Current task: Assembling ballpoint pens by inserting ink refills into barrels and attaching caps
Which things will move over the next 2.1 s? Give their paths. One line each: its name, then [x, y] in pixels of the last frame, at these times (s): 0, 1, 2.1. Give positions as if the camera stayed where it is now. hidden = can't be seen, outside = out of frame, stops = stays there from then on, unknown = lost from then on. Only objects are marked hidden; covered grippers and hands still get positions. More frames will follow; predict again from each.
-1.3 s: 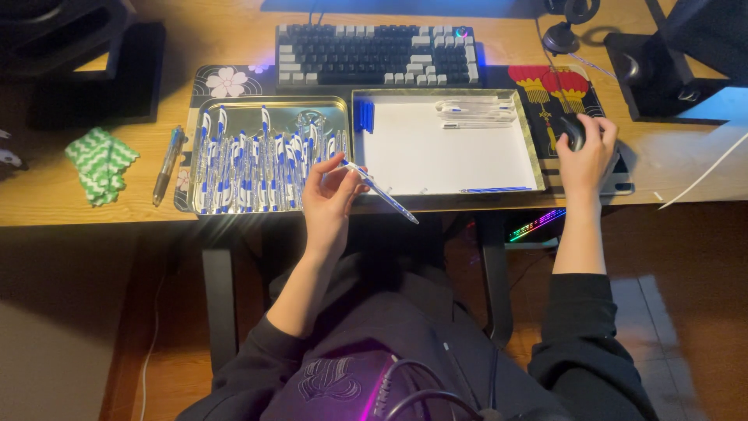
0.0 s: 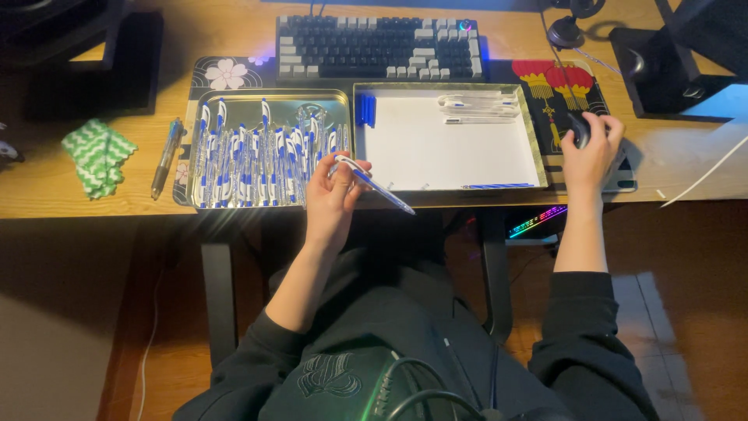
blue and white ballpoint pen: [376, 186] [371, 194] [369, 201]

